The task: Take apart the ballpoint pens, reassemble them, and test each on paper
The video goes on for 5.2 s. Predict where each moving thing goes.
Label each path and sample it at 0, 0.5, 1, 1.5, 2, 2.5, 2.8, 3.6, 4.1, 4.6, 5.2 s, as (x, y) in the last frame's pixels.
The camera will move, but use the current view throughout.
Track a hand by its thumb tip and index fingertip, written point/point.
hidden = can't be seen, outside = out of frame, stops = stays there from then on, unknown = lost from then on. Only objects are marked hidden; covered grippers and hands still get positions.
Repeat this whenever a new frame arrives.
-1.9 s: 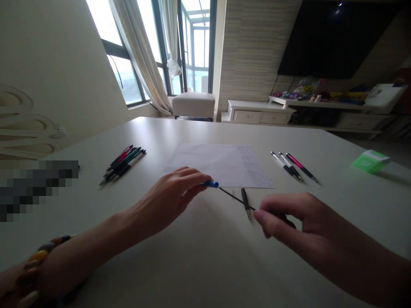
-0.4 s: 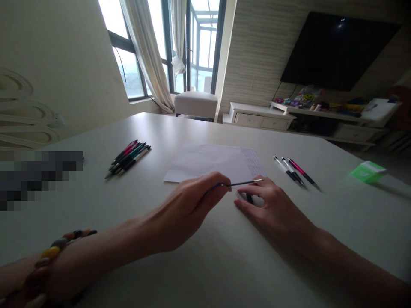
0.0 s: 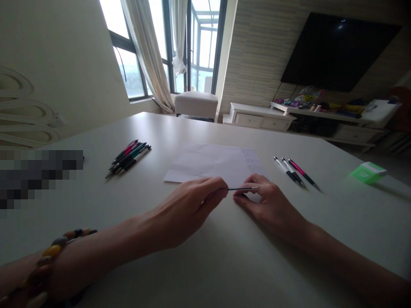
black pen grip with metal tip: (255, 200) (255, 200) (255, 200) (255, 200) (249, 192) (249, 192) (246, 193) (244, 195) (234, 200) (236, 203) (234, 197)
thin ink refill: (242, 189) (234, 183) (233, 185) (235, 202) (231, 192) (228, 191) (227, 192) (227, 196) hidden hidden hidden
left hand: (225, 193)/(223, 203) (221, 188)/(217, 198) (220, 190)/(216, 199) (229, 207)/(230, 210) (222, 196)/(216, 206) (218, 195)/(213, 203) (218, 196)/(214, 204) (222, 202)/(220, 206) (224, 205)/(220, 210) (226, 205)/(224, 209) (224, 201)/(223, 205)
right hand: (238, 198)/(234, 198) (255, 179)/(250, 176) (255, 189)/(254, 183) (239, 211)/(240, 204) (259, 195)/(259, 195) (259, 196)/(259, 194) (258, 197)/(259, 194) (256, 199)/(257, 196) (252, 207)/(246, 204) (248, 203)/(252, 222) (248, 205)/(248, 208)

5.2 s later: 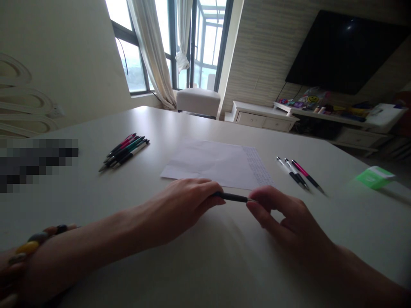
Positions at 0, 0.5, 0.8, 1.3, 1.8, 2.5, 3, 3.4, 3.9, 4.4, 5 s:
blue pen barrel: (218, 194) (219, 196) (220, 199) (219, 197) (219, 196) (222, 203) (223, 203) (224, 199) (229, 184) (287, 212) (369, 163)
black pen grip with metal tip: (236, 198) (236, 200) (239, 202) (238, 199) (237, 199) (238, 205) (239, 206) (244, 202) (253, 181) (259, 173) (317, 195)
left hand: (224, 201)/(223, 205) (224, 203)/(222, 207) (225, 207)/(228, 206) (222, 203)/(227, 204) (223, 204)/(227, 205) (224, 207)/(229, 209) (226, 209)/(231, 210) (225, 204)/(230, 205) (220, 190)/(219, 192) (235, 214)/(244, 208) (221, 214)/(228, 196)
right hand: (251, 207)/(250, 209) (250, 210)/(252, 219) (252, 204)/(258, 227) (249, 208)/(250, 214) (250, 208)/(251, 213) (250, 211)/(258, 228) (251, 210)/(262, 231) (258, 204)/(274, 232) (265, 181)/(261, 178) (262, 201)/(260, 197) (380, 139)/(348, 158)

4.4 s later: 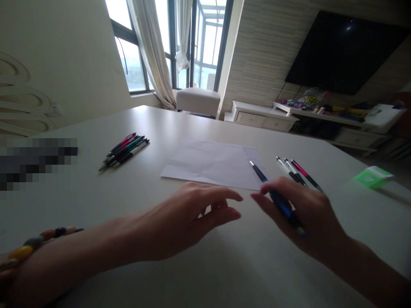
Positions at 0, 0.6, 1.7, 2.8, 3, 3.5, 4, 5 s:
blue pen barrel: (286, 211) (367, 162) (309, 170) (306, 166) (305, 166) (313, 168) (307, 153) (297, 170)
black pen grip with metal tip: (259, 173) (316, 194) (273, 176) (273, 177) (273, 178) (274, 175) hidden hidden
white sheet of paper: (217, 163) (216, 166) (229, 199) (229, 199) (229, 199) (229, 199) (225, 178) (224, 175)
left hand: (235, 214)/(244, 208) (221, 213)/(228, 195) (226, 239)/(237, 239) (225, 239)/(238, 236) (224, 238)/(238, 237) (225, 238)/(240, 234) (223, 206)/(235, 200) (112, 168)/(114, 163)
right hand: (262, 200)/(259, 197) (379, 138)/(347, 157) (267, 166)/(264, 176) (271, 174)/(268, 180) (270, 173)/(267, 180) (273, 169)/(269, 172) (301, 159)/(304, 145) (316, 173)/(308, 171)

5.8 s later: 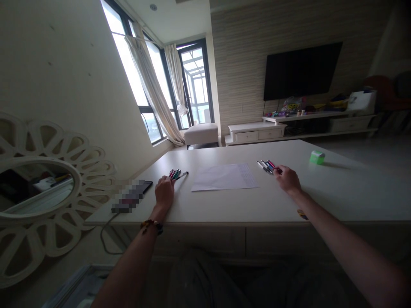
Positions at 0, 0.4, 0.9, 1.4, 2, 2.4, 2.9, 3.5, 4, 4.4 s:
whitish pen barrel with black clicker: (182, 176) (192, 161) (232, 151) (225, 171) (228, 172) (223, 174) stops
black pen grip with metal tip: hidden (183, 169) (233, 160) (227, 168) (230, 171) (228, 172) stops
left hand: (174, 180)/(172, 182) (180, 172)/(179, 174) (226, 166)/(224, 167) (226, 170)/(227, 170) (228, 173)/(228, 176) (225, 174)/(226, 173) stops
right hand: (276, 171)/(274, 170) (260, 172)/(258, 173) (228, 161)/(227, 166) (228, 166)/(230, 174) (230, 167)/(237, 175) (230, 168)/(231, 176) stops

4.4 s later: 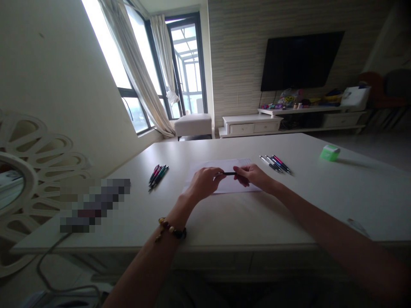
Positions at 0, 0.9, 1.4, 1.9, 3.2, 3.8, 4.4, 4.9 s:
black pen grip with metal tip: (230, 174) (230, 173) (229, 174) (232, 167) (243, 201) (234, 200) stops
thin ink refill: hidden hidden hidden hidden (226, 162) (232, 168) (227, 162) (233, 170)
left hand: (224, 175)/(225, 176) (225, 177)/(225, 177) (224, 177)/(225, 177) (225, 175)/(225, 176) (220, 170)/(222, 174) (227, 176)/(228, 180) (220, 172)/(222, 175) (229, 178)/(229, 183)
right hand: (234, 168)/(236, 180) (234, 172)/(235, 178) (233, 172)/(234, 177) (236, 168)/(237, 166) (240, 191)/(239, 189) (237, 167)/(237, 168) (242, 193)/(248, 196) (238, 170)/(234, 172)

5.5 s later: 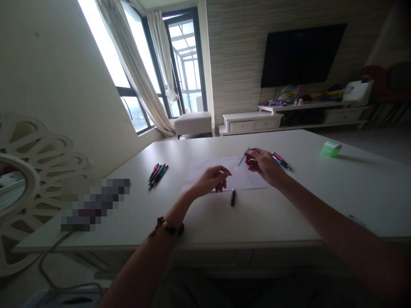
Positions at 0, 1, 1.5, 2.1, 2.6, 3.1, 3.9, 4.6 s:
whitish pen barrel with black clicker: (224, 178) (224, 196) (224, 196) (224, 196) (222, 190) (213, 171) (217, 171) (223, 170)
thin ink refill: (243, 159) (242, 199) (242, 199) (242, 199) (240, 189) (247, 149) (232, 163) (232, 165)
left hand: (231, 175)/(230, 178) (221, 172)/(218, 178) (161, 165)/(163, 166) (227, 186)/(218, 191) (221, 190)/(220, 191) (223, 169)/(224, 168) (226, 171)/(229, 170) (230, 171)/(231, 177)
right hand: (245, 154)/(246, 159) (238, 167)/(245, 174) (286, 149)/(292, 154) (236, 188)/(243, 191) (244, 195)/(249, 196) (245, 151)/(244, 155) (237, 161)/(235, 162) (232, 167)/(229, 167)

